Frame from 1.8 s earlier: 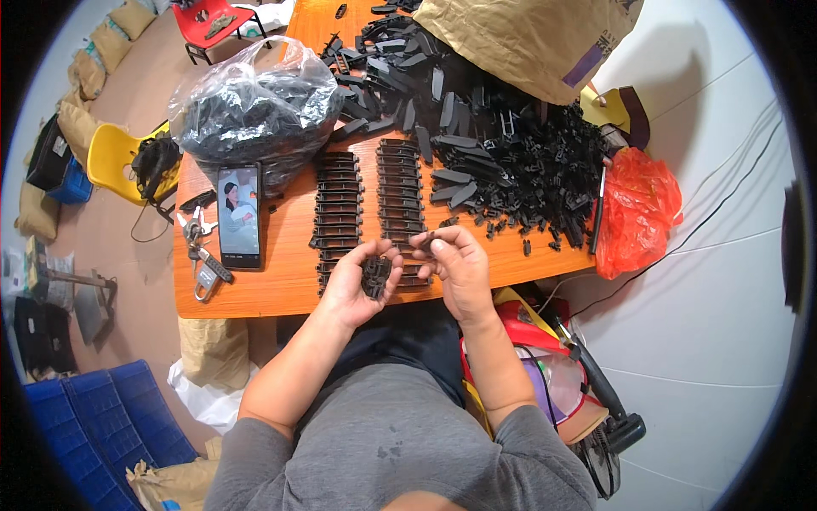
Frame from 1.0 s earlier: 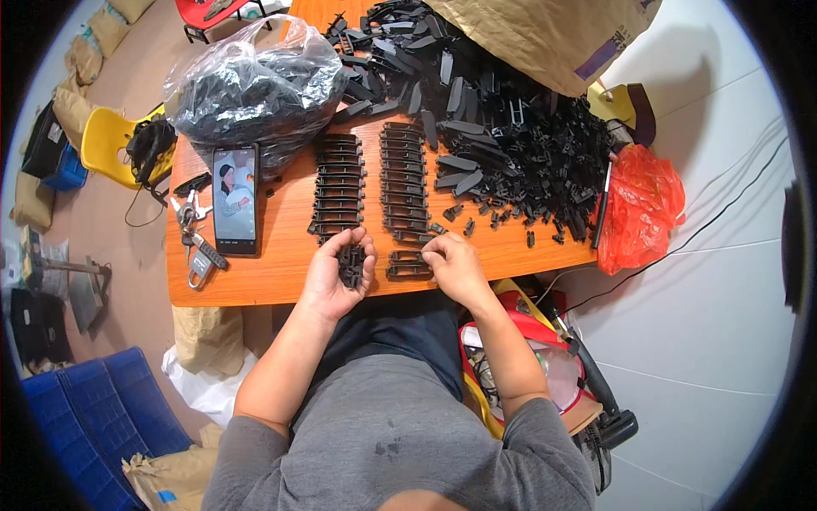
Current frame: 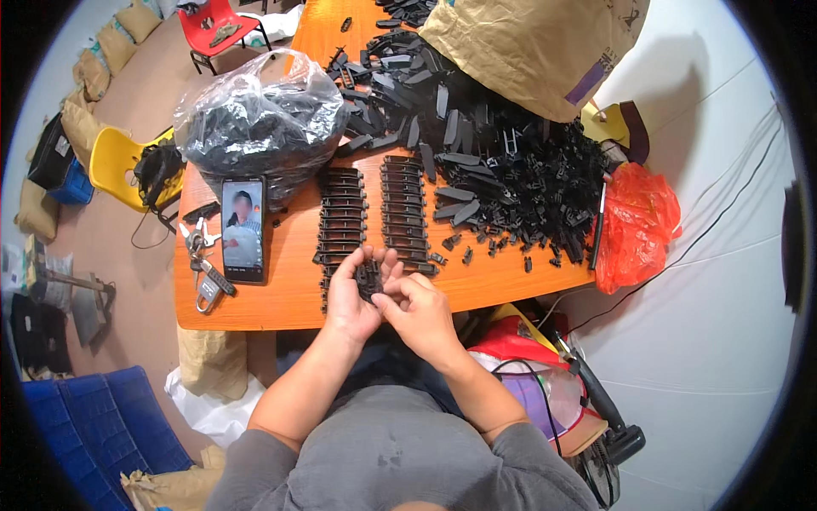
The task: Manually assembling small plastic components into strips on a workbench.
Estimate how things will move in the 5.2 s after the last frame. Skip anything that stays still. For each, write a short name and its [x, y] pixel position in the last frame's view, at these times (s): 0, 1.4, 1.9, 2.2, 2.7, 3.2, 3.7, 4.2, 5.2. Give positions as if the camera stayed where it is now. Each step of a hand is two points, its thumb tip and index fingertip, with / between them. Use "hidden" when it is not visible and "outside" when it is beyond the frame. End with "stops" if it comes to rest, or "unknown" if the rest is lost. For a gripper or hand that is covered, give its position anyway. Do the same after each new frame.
handful of small black plastic clips: [368, 280] [345, 272] [321, 266] [300, 272] [299, 269] [308, 255] [316, 262] [313, 263] hidden
small black plastic clip: hidden hidden [366, 185] [347, 166] [347, 172] hidden hidden hidden hidden
small black plastic clip: hidden hidden hidden hidden hidden hidden hidden [338, 220] [343, 176]
left hand: [360, 248]/[370, 251] [335, 238]/[347, 231] [311, 238]/[319, 234] [289, 247]/[296, 244] [288, 245]/[294, 241] [291, 229]/[304, 213] [305, 232]/[326, 219] [305, 232]/[328, 222] unknown
right hand: [378, 298]/[388, 288] [362, 264]/[360, 238] [372, 188]/[375, 181] [356, 169]/[353, 163] [358, 176]/[354, 171] [322, 249]/[315, 232] [333, 239]/[324, 219] [347, 225]/[351, 217] [354, 180]/[351, 177]

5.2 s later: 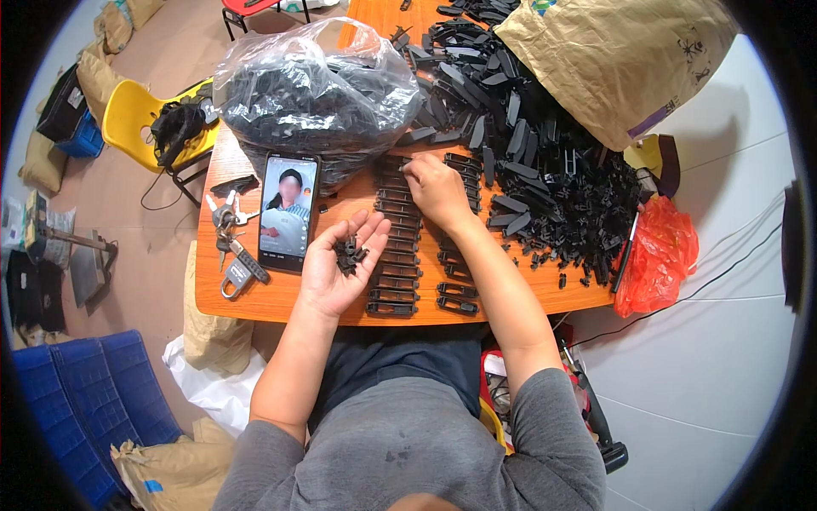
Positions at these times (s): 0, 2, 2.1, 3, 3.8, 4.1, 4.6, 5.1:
handful of small black plastic clips: hidden [341, 253] [341, 253] [358, 263] [343, 261] [346, 260] [362, 270] [371, 256]
right hand: [411, 173]/[409, 169] [412, 187]/[412, 183] [412, 187]/[411, 183] [382, 261]/[371, 247] [416, 199]/[415, 197] [422, 202]/[413, 197] [371, 260]/[363, 244] [400, 259]/[400, 251]

